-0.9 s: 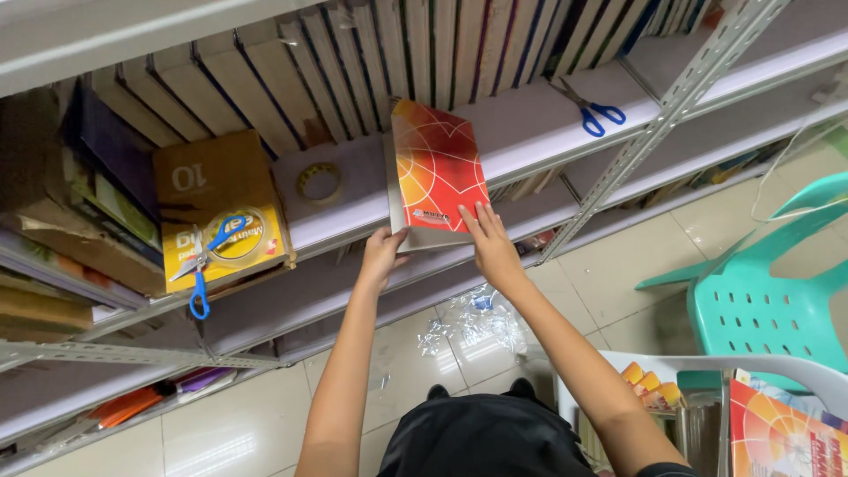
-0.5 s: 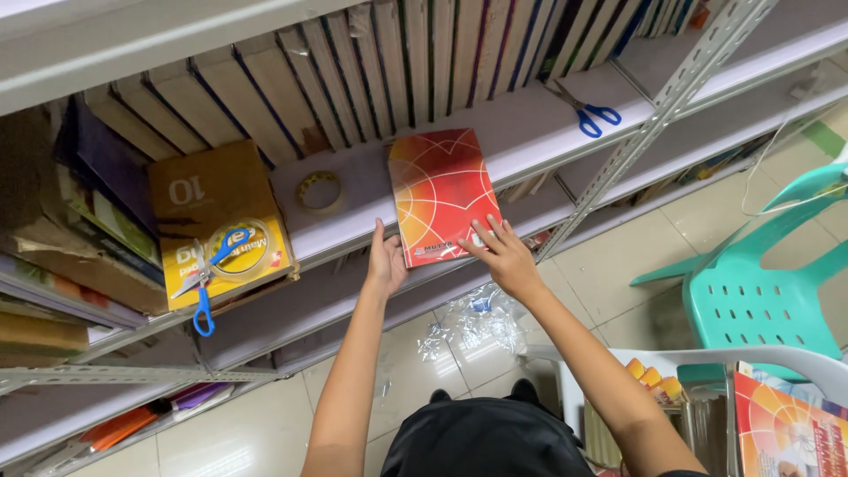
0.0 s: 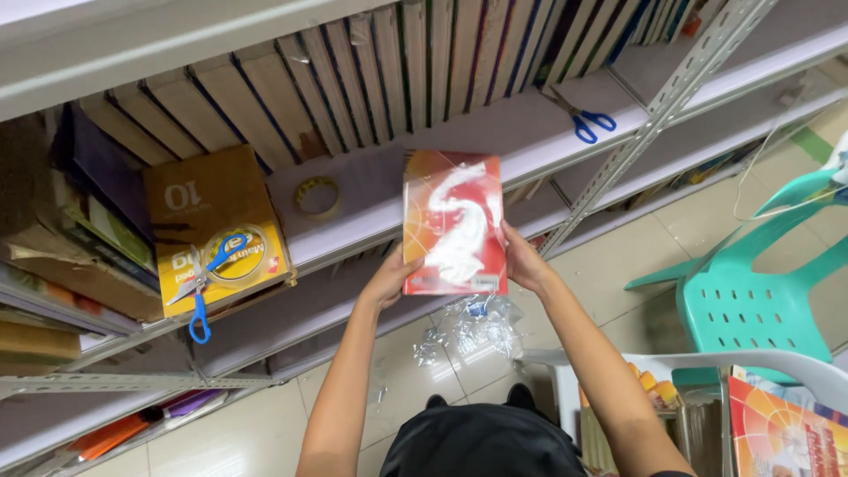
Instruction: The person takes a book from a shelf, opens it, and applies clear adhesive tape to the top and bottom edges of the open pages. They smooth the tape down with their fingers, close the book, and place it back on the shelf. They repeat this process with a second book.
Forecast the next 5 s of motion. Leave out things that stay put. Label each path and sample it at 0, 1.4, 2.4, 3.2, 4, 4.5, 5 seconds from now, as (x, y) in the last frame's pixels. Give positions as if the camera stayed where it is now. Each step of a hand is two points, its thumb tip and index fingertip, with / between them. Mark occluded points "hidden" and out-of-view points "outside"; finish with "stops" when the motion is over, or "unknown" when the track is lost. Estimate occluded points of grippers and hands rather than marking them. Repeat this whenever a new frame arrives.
red and orange plastic-covered textbook: (453, 223) (494, 286) (482, 281) (545, 300) (584, 244) (587, 257) (569, 277)
left hand: (422, 257)/(421, 233) (471, 267)/(480, 252) (439, 276)/(469, 265) (505, 302)/(527, 268) (515, 291)/(504, 274) (498, 271)/(501, 275) (533, 281)/(531, 267)
right hand: (503, 222)/(484, 225) (489, 219)/(519, 187) (511, 260)/(521, 220) (535, 288)/(540, 244) (655, 225)/(644, 198) (659, 228)/(645, 219) (618, 236)/(608, 231)

